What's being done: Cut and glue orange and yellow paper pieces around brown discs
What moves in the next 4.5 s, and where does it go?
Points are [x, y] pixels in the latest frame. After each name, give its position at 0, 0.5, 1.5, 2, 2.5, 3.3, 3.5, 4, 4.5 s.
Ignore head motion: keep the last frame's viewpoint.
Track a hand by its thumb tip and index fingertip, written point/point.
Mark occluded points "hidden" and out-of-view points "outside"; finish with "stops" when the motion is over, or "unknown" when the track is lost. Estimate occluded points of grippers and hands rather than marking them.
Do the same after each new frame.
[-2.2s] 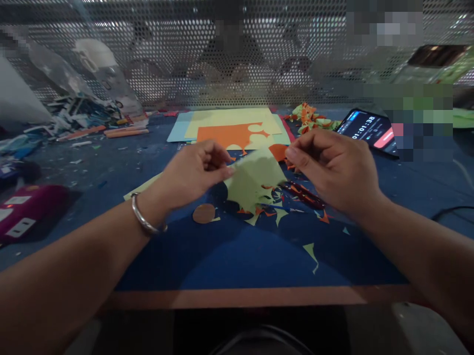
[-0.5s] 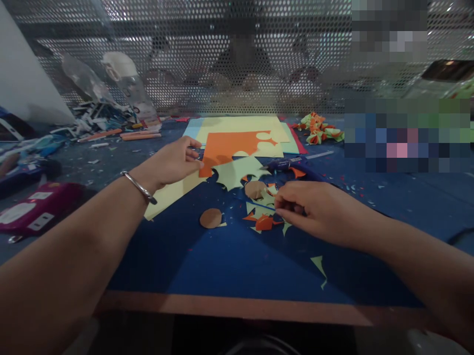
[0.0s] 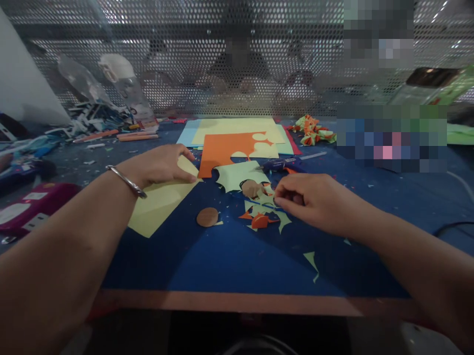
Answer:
yellow rectangular paper sheet: [163, 200] [169, 163] [220, 219] [220, 214] [219, 214] [220, 216] [219, 216] [221, 220] [221, 224]
small dark red thread snips: hidden [300, 198] [306, 197] [295, 190] [279, 187] [277, 188] stops
left hand: [200, 174]/[192, 160] [181, 134]/[177, 134] [254, 184]/[248, 184] [251, 178]/[247, 183] [252, 176]/[250, 184] [254, 179]/[254, 185] [255, 180]/[254, 186] [255, 182]/[253, 187] [258, 184]/[254, 190]
right hand: [280, 200]/[283, 204] [294, 195]/[299, 197] [292, 188]/[296, 191] [278, 188]/[277, 183] [273, 192]/[269, 184] [272, 194]/[268, 188] stops

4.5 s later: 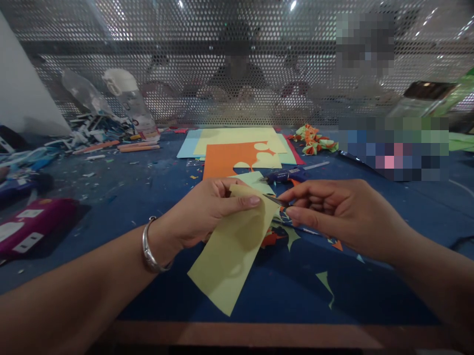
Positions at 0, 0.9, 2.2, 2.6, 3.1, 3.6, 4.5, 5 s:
yellow rectangular paper sheet: [232, 248] [235, 253] [237, 264] [235, 269] [237, 271] [237, 269] [242, 276] [241, 278]
small dark red thread snips: [285, 204] [285, 206] [284, 210] [282, 212] stops
left hand: [267, 200]/[262, 206] [269, 204]/[262, 208] [273, 213]/[264, 217] [272, 219]/[270, 222] [274, 221]/[276, 225] [271, 216]/[270, 220] [274, 220]/[270, 227] [275, 223]/[270, 228]
right hand: [283, 212]/[276, 205] [282, 214]/[276, 208] [283, 223]/[278, 214] [281, 228]/[275, 213] [282, 229]/[276, 215] [281, 227]/[275, 214] [282, 228]/[277, 215] [282, 231]/[277, 218]

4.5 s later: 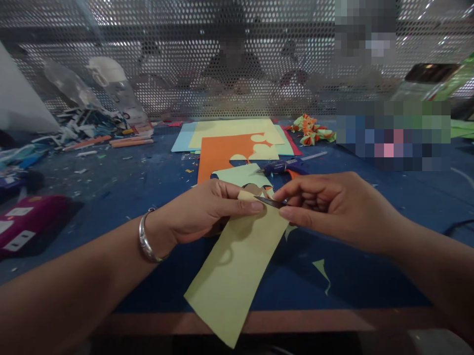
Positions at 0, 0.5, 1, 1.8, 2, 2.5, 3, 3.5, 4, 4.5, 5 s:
yellow rectangular paper sheet: [237, 266] [236, 268] [235, 272] [236, 275] [235, 276] [235, 277] [231, 278] stops
small dark red thread snips: [278, 204] [277, 204] [276, 207] [275, 207] [275, 208] [275, 209] stops
left hand: [269, 210]/[265, 217] [270, 213]/[266, 219] [273, 215]/[265, 224] [274, 217]/[264, 228] [272, 217]/[263, 227] [274, 221]/[264, 231] [273, 226]/[265, 233] [272, 225]/[266, 233] [273, 230]/[269, 234] [271, 223]/[266, 230] [276, 228]/[271, 230]
right hand: [277, 217]/[272, 206] [278, 220]/[273, 208] [276, 222]/[273, 209] [275, 223]/[272, 210] [275, 224]/[272, 211] [277, 224]/[271, 211] [276, 227]/[272, 216] [276, 226]/[270, 217] [275, 226]/[269, 220] [281, 230]/[273, 214] [279, 233]/[273, 216]

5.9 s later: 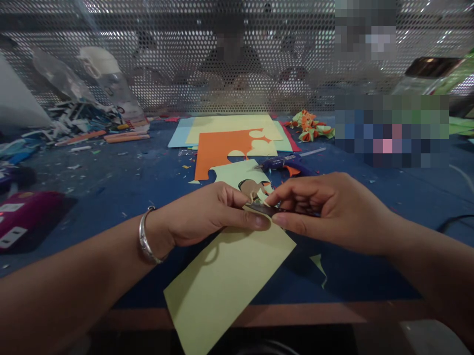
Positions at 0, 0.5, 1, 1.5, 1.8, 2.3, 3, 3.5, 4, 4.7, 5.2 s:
yellow rectangular paper sheet: [226, 276] [225, 278] [163, 208] [161, 202] stops
small dark red thread snips: [270, 211] [271, 209] [280, 196] [291, 193] [290, 192] [293, 190] hidden hidden [303, 197] hidden hidden
thin yellow paper sliver: [256, 211] [255, 208] [247, 193] [254, 185] [254, 186] [248, 173] [258, 172] [262, 178] [265, 185] [262, 187] [264, 191]
left hand: [274, 227]/[273, 229] [274, 226]/[270, 229] [198, 175]/[194, 185] [256, 189]/[243, 190] [249, 192]/[243, 194] [254, 178]/[249, 183] [263, 183]/[259, 176] [271, 188]/[264, 185] [274, 193]/[272, 200] [276, 194]/[271, 205] [277, 200]/[277, 212]
right hand: [273, 226]/[268, 216] [272, 223]/[268, 213] [275, 204]/[270, 197] [284, 197]/[286, 194] [287, 196]/[291, 193] [289, 195]/[295, 191] [275, 205]/[258, 197] [274, 211]/[262, 213] [270, 193]/[269, 195] [266, 190]/[272, 194] [263, 195]/[270, 196]

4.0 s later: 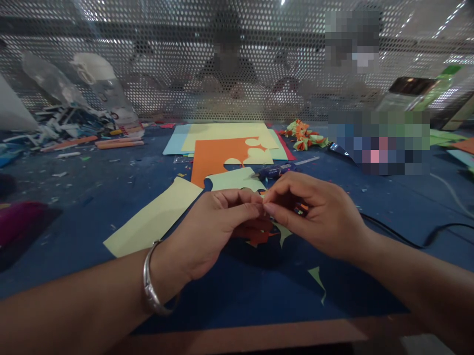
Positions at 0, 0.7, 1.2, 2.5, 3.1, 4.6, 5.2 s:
thin yellow paper sliver: [262, 197] [259, 198] [261, 203] [263, 227] [265, 221] [266, 211] [265, 215]
left hand: [272, 206]/[269, 212] [274, 207]/[269, 217] [274, 212]/[275, 224] [271, 227]/[266, 243] [280, 234]/[268, 243] [276, 222]/[268, 235] [279, 231]/[268, 242]
right hand: [267, 205]/[267, 207] [264, 202]/[269, 205] [260, 208]/[268, 208] [259, 227]/[265, 220] [263, 223]/[268, 219] [262, 214]/[268, 213] [262, 220]/[269, 217]

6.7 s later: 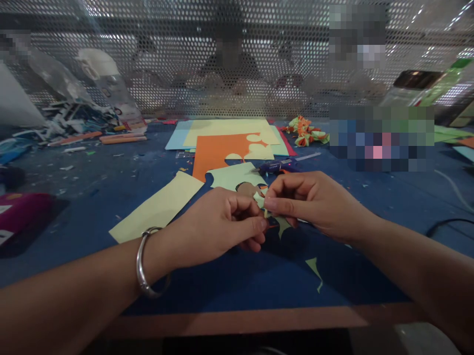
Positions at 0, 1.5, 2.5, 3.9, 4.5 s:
thin yellow paper sliver: [265, 209] [262, 197] [239, 168] stops
thin blue pen refill: hidden hidden [263, 211] [273, 206] [272, 206]
left hand: [279, 225]/[266, 236] [274, 213]/[256, 199] [248, 174]/[243, 171] stops
right hand: [260, 209]/[272, 211] [260, 206]/[269, 209] [282, 213]/[279, 217] [281, 201]/[273, 199] [308, 160]/[303, 158]

